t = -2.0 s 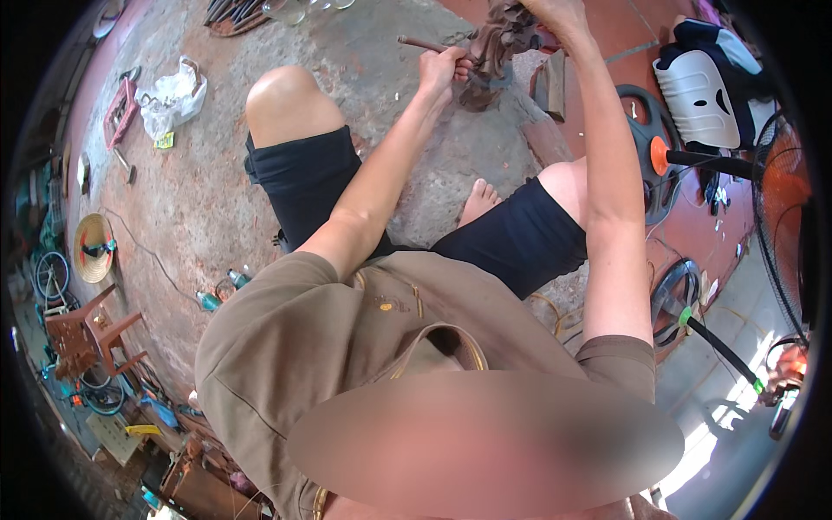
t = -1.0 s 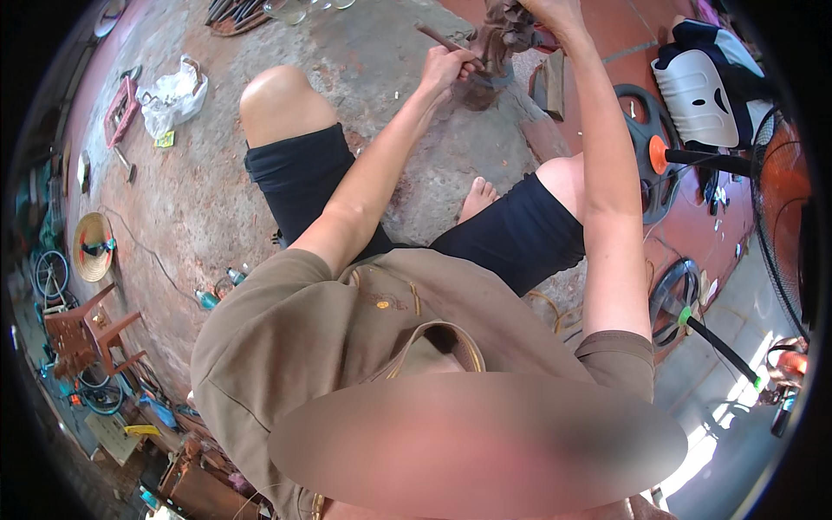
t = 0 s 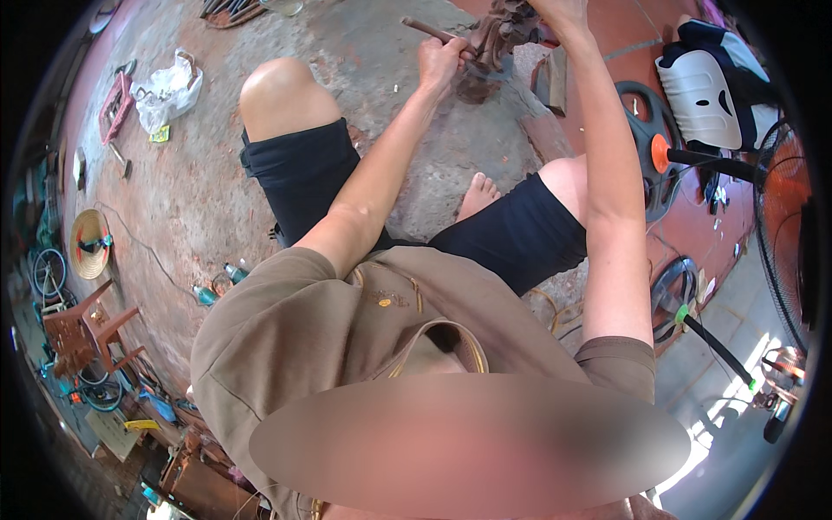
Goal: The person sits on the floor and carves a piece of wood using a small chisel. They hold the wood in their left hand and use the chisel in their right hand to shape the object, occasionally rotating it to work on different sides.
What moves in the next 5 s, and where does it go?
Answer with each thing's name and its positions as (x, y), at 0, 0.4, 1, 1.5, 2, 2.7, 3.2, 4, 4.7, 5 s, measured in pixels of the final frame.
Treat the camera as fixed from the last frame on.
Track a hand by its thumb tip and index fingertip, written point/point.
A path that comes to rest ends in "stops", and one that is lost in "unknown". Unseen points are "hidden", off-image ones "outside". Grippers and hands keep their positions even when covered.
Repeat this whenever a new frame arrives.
dark wooden carved statue: (494, 42) (492, 38) (494, 39) (492, 40) (496, 39) (494, 40) (495, 36) (498, 32) (507, 24) (498, 32)
small wooden-handled chisel: (437, 34) (423, 48) (433, 53) (434, 51) (437, 53) (444, 49) (437, 40) (447, 19) (471, 22) (456, 53)
left hand: (464, 39)/(470, 46) (451, 46)/(458, 52) (460, 52)/(465, 57) (461, 49)/(466, 55) (465, 49)/(468, 54) (464, 55)/(462, 59) (464, 41)/(462, 46) (478, 21)/(476, 21) (491, 26)/(484, 27) (471, 62)/(465, 61)

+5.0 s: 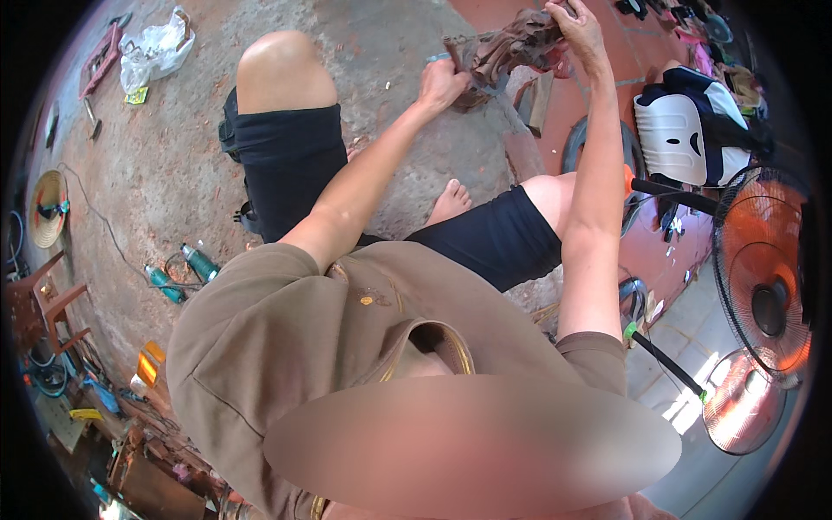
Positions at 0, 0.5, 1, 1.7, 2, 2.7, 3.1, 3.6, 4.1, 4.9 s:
dark wooden carved statue: (507, 52) (514, 48) (515, 48) (508, 51) (505, 50) (501, 48) (498, 45) (491, 46) stops
small wooden-handled chisel: (458, 62) (471, 52) (469, 39) (461, 48) (460, 64) (450, 72) (439, 46) (424, 54) (434, 71) (423, 49)
left hand: (471, 74)/(464, 72) (492, 65)/(487, 63) (491, 49)/(489, 49) (483, 55)/(478, 52) (475, 71)/(470, 70) (467, 77)/(464, 77) (464, 45)/(463, 44) (451, 53)/(450, 53) (457, 65)/(454, 66) (448, 42)/(446, 46)
right hand: (551, 5)/(551, 6) (548, 6)/(547, 5) (548, 3)/(547, 1) outside outside (544, 2)/(562, 1) (532, 2)/outside outside stops

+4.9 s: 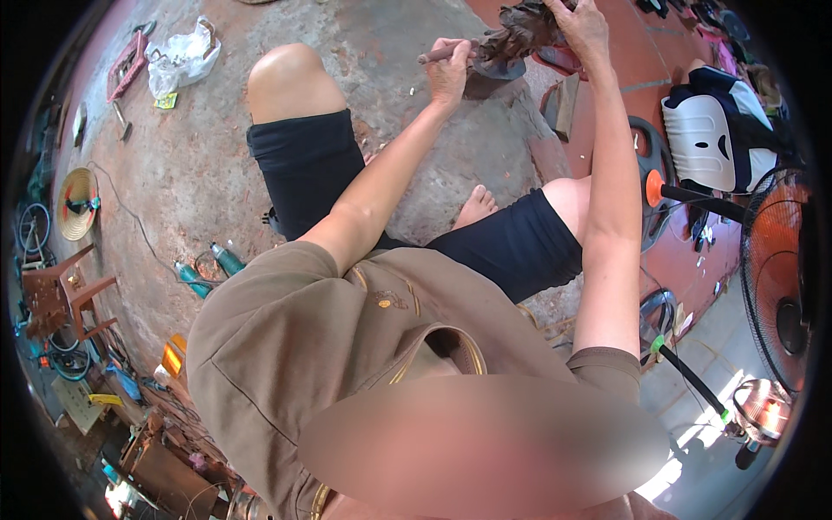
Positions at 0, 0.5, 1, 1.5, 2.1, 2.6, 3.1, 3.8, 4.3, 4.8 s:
dark wooden carved statue: (511, 43) (512, 44) (508, 43) (508, 44) (511, 44) (513, 38) (511, 39) (508, 39) (500, 45) (489, 53)
small wooden-handled chisel: (443, 53) (456, 68) (440, 60) (459, 56) (452, 62) (479, 58) (466, 51) (461, 25) outside outside
left hand: (468, 46)/(467, 50) (476, 63)/(474, 65) (458, 61)/(457, 65) (468, 64)/(462, 65) (465, 61)/(460, 65) (487, 53)/(480, 53) (483, 45)/(475, 42) (496, 30)/(493, 37) outside outside
right hand: outside outside outside outside outside outside outside outside outside (509, 11)/(521, 5)

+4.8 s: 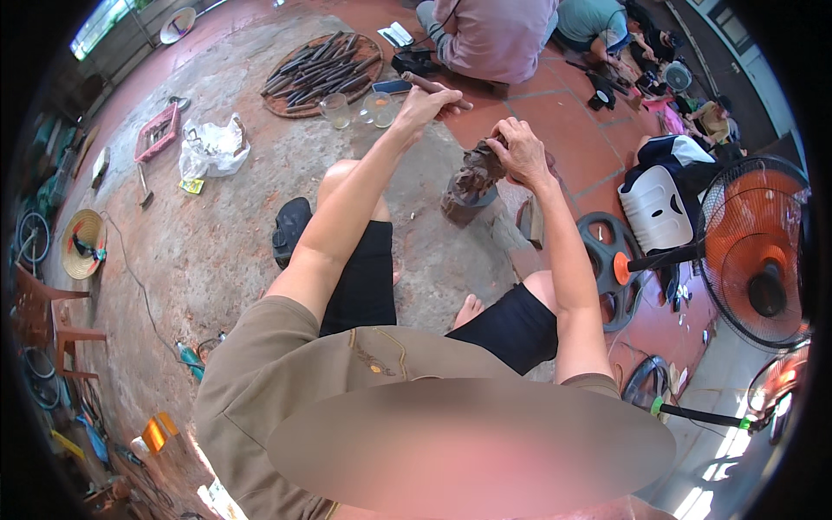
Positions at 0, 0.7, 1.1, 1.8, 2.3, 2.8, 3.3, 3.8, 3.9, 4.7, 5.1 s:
dark wooden carved statue: (476, 179) (454, 190) (445, 194) (451, 191) (491, 180) stops
small wooden-handled chisel: (435, 90) (445, 90) (445, 90) (425, 82) (427, 89) (460, 105) (471, 104) (456, 94) (455, 94) (430, 90) (419, 82)
left hand: (459, 93)/(462, 103) (468, 94)/(473, 103) (465, 91)/(471, 100) (447, 82)/(449, 86) (438, 76)/(448, 91) (474, 98)/(480, 115) (486, 114)/(487, 119) (470, 95)/(473, 103) (469, 96)/(472, 103) (451, 100)/(453, 97) (434, 86)/(438, 89)
right hand: (490, 143)/(499, 136) (499, 136)/(497, 134) (490, 139)/(497, 126) (486, 133)/(497, 125) (473, 130)/(497, 110) (485, 134)/(492, 129) (504, 139)/(499, 138) (480, 134)/(491, 129) (471, 132)/(490, 126) (466, 117)/(472, 111) (466, 109)/(463, 107)

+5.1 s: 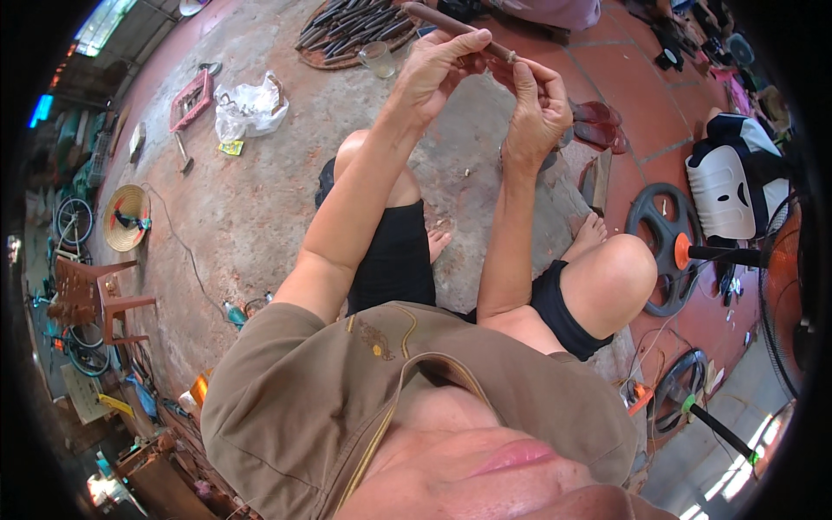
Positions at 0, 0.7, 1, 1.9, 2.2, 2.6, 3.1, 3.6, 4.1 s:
small wooden-handled chisel: (460, 31) (516, 39) (533, 43) (511, 48) (501, 45) (448, 26) (469, 42) (479, 46) (479, 40)
left hand: (480, 36)/(485, 38) (520, 32)/(529, 43) (537, 42)/(545, 52) (517, 41)/(523, 57) (511, 41)/(517, 55) (453, 19)/(463, 28) (473, 42)/(480, 45) (485, 46)/(491, 51) (483, 43)/(490, 48)
right hand: (521, 64)/(517, 60) (547, 81)/(564, 72) (563, 90)/(579, 85) (535, 90)/(540, 91) (525, 91)/(529, 92) (467, 118)/(470, 115) (488, 93)/(511, 79) (503, 94)/(507, 96) (514, 90)/(514, 93)

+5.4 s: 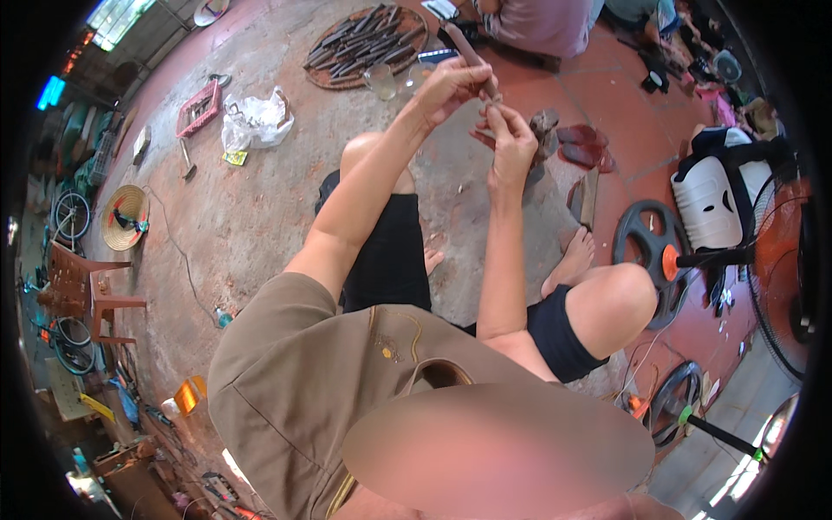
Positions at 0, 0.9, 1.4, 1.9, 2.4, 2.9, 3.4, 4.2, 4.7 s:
small wooden-handled chisel: (472, 61) (470, 61) (477, 64) (474, 62) (450, 54) (437, 50) (485, 77) (496, 93) (496, 91)
left hand: (485, 67)/(489, 75) (484, 68)/(486, 71) (493, 78)/(491, 78) (489, 74)/(489, 77) (466, 51)/(468, 61) (447, 46)/(452, 57) (475, 70)/(485, 69) (496, 95)/(502, 93) (496, 92)/(500, 90)
right hand: (495, 108)/(488, 107) (503, 107)/(502, 108) (496, 112)/(494, 110) (490, 114)/(491, 109) (479, 109)/(480, 105) (457, 141)/(458, 142) (495, 112)/(504, 105) (515, 112)/(517, 108) (516, 113)/(517, 111)

